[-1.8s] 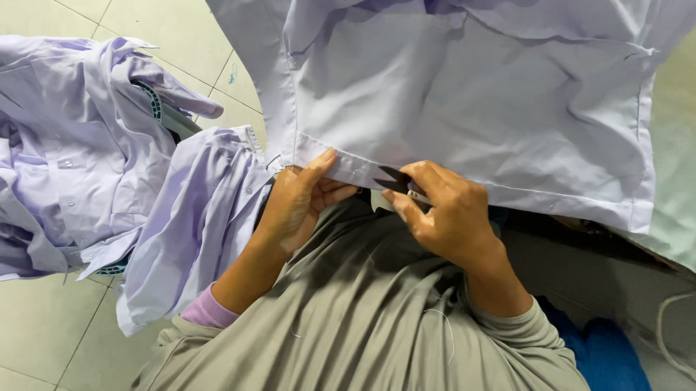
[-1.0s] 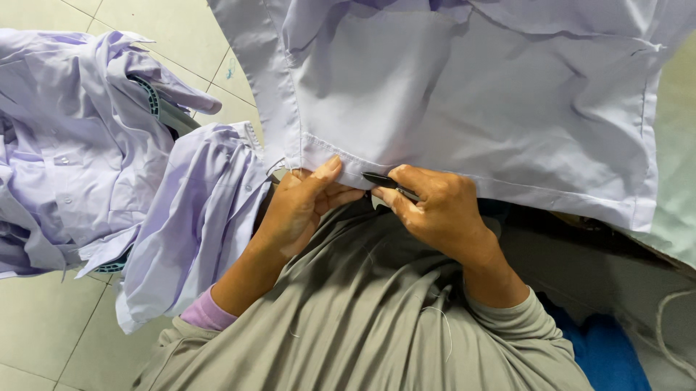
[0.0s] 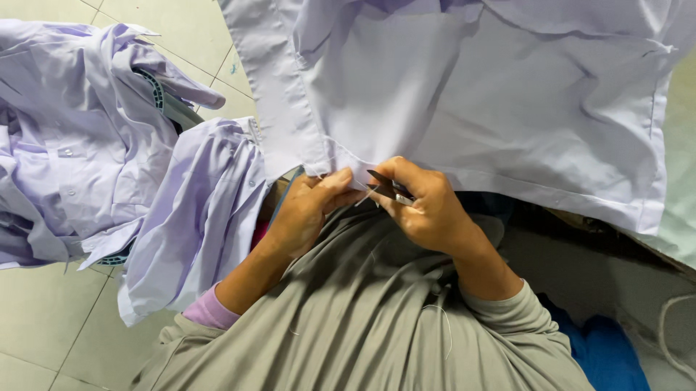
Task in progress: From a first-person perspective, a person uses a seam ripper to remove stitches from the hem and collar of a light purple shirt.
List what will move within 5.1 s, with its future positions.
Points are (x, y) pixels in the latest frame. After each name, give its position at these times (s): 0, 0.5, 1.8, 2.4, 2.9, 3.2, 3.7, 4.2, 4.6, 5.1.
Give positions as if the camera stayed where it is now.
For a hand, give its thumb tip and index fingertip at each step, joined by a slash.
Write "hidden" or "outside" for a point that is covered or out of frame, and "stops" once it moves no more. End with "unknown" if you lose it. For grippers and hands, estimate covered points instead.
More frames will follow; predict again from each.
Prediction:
light purple shirt: (448, 89) (466, 84) (455, 95) (468, 87) (478, 83) (469, 82) (475, 85) stops
black thread snips: (394, 189) (454, 211) (465, 203) (480, 235) (486, 199) (469, 248) (479, 205) (501, 198) (493, 231) (488, 210)
left hand: (353, 176)/(366, 173) (430, 182)/(424, 181) (302, 158)/(316, 145) (436, 177)/(438, 168) (458, 189)/(449, 183) (451, 182)/(444, 177) (453, 188)/(447, 179) (450, 191)/(445, 179) (449, 189)/(445, 184) (447, 193)/(444, 187)
right hand: (374, 198)/(372, 188) (419, 224)/(431, 201) (436, 190)/(441, 182) (445, 239)/(444, 242) (471, 185)/(471, 186) (444, 247)/(445, 241) (464, 207)/(476, 200) (475, 191)/(485, 186) (461, 239)/(460, 219) (464, 207)/(468, 202)

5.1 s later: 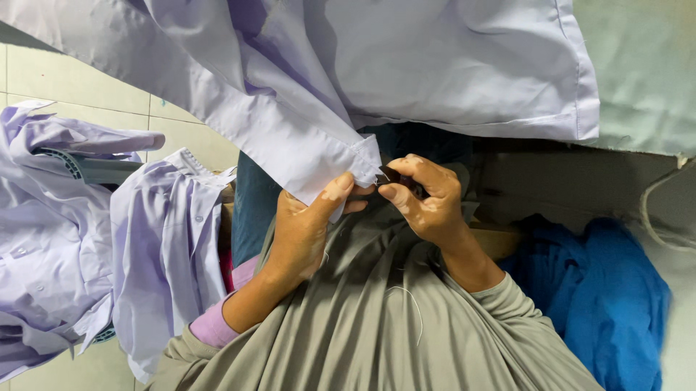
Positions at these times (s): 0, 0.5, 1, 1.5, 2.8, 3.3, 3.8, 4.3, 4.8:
black thread snips: (407, 182) (403, 178) (408, 183) (432, 180) (410, 183) (403, 186) (403, 197) (410, 208) (406, 191)
left hand: (354, 183)/(354, 175) (350, 187)/(347, 180) (370, 193)/(364, 185) (372, 187)/(368, 174) (366, 190)/(359, 175) (359, 195)/(354, 182) (362, 194)/(361, 178) (365, 197)/(365, 174) (366, 199)/(360, 180)
right hand: (380, 189)/(386, 180) (381, 185)/(385, 181) (381, 182)/(391, 182) (407, 188)/(416, 173) (392, 188)/(399, 181) (387, 191)/(394, 184) (375, 192)/(380, 185) (378, 217)/(381, 213) (387, 200)/(398, 188)

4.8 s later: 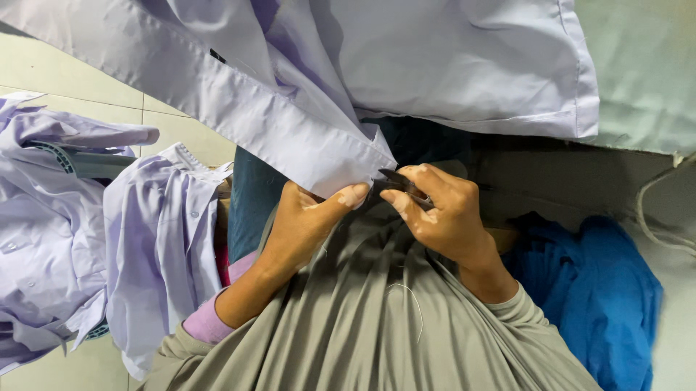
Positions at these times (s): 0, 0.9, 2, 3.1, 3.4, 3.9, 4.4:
light purple shirt: (340, 60) (340, 63) (343, 68) (335, 72) stops
black thread snips: (406, 187) (406, 190) (413, 175) (410, 178) (421, 226) (400, 190) (432, 179)
left hand: (366, 194)/(360, 176) (371, 192)/(368, 177) (365, 187)/(357, 165) (347, 185)/(340, 166) (347, 188)/(342, 171) (352, 188)/(344, 171) (351, 184)/(345, 166)
right hand: (387, 196)/(398, 184) (377, 199)/(383, 200) (379, 163)/(380, 165) (380, 180)/(382, 182) (382, 235)/(388, 244) (377, 178)/(378, 181) (414, 189)/(406, 185)

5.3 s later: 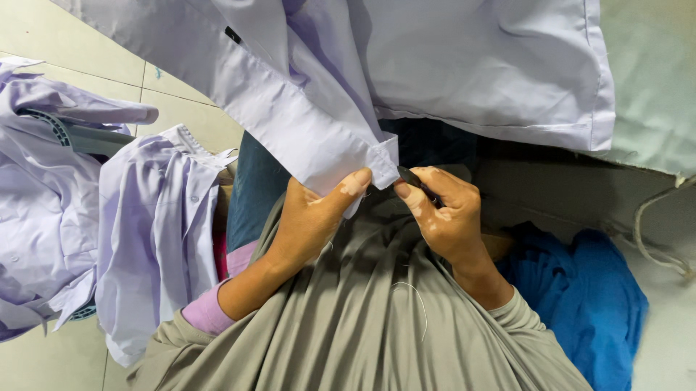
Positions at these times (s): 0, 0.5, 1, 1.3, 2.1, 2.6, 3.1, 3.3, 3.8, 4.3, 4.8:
black thread snips: (420, 186) (417, 199) (414, 190) (413, 185) (389, 204) (413, 187) (414, 190) (437, 208) (407, 183) (434, 175) (405, 171)
left hand: (371, 182)/(363, 165) (366, 178)/(359, 163) (369, 181)/(361, 167) (370, 180)/(362, 164) (362, 180)/(358, 166) (370, 173)/(368, 156) (352, 183)/(354, 169) (361, 185)/(357, 176) (363, 188)/(359, 180) (360, 179)/(355, 169) (345, 180)/(341, 162)
right hand: (397, 188)/(401, 189) (394, 199)/(405, 197) (393, 193)/(399, 192) (397, 185)/(401, 187) (369, 195)/(366, 190) (380, 199)/(384, 199) (402, 187)/(404, 179) (401, 194)/(401, 191) (375, 190)/(378, 195) (392, 174)/(391, 170) (365, 177)/(376, 200)

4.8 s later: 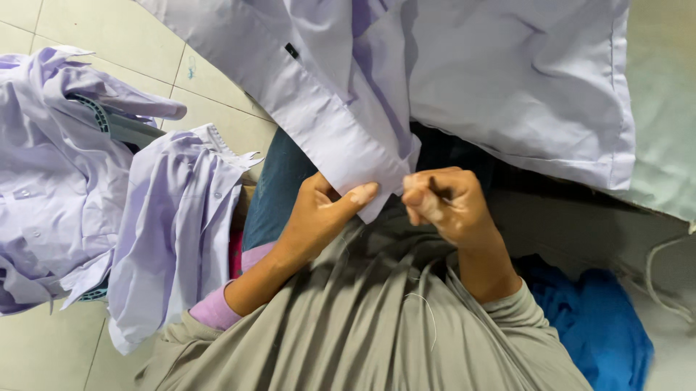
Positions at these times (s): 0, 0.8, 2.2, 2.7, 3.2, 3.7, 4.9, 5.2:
light purple shirt: (402, 76) (401, 6) (401, 10) (442, 11) outside (422, 20) outside (461, 17)
black thread snips: (437, 189) (443, 173) outside outside outside hidden (567, 129) (514, 158)
left hand: (377, 192)/(374, 175) (241, 49)/(235, 36) (247, 154)/(244, 124) outside/(282, 1) unknown
right hand: (399, 190)/(405, 214) (410, 168)/(391, 158) outside outside outside unknown

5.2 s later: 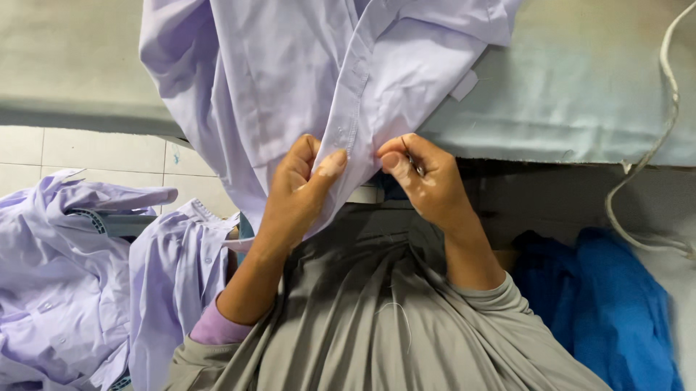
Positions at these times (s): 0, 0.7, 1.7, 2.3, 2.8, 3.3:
light purple shirt: (315, 71) (307, 92) (307, 89) (315, 48) (319, 46) (286, 26)
black thread snips: (413, 160) (397, 178) (407, 190) (412, 129) (473, 48) hidden
left hand: (337, 160)/(325, 172) (329, 168)/(327, 180) (325, 175)/(320, 183) (236, 34)/(221, 43) (211, 26)/(217, 47) (135, 33)/(140, 49)
right hand: (383, 164)/(381, 161) (399, 192)/(390, 164) (377, 180)/(371, 180) (390, 131)/(393, 118) (455, 52)/(503, 18) unknown

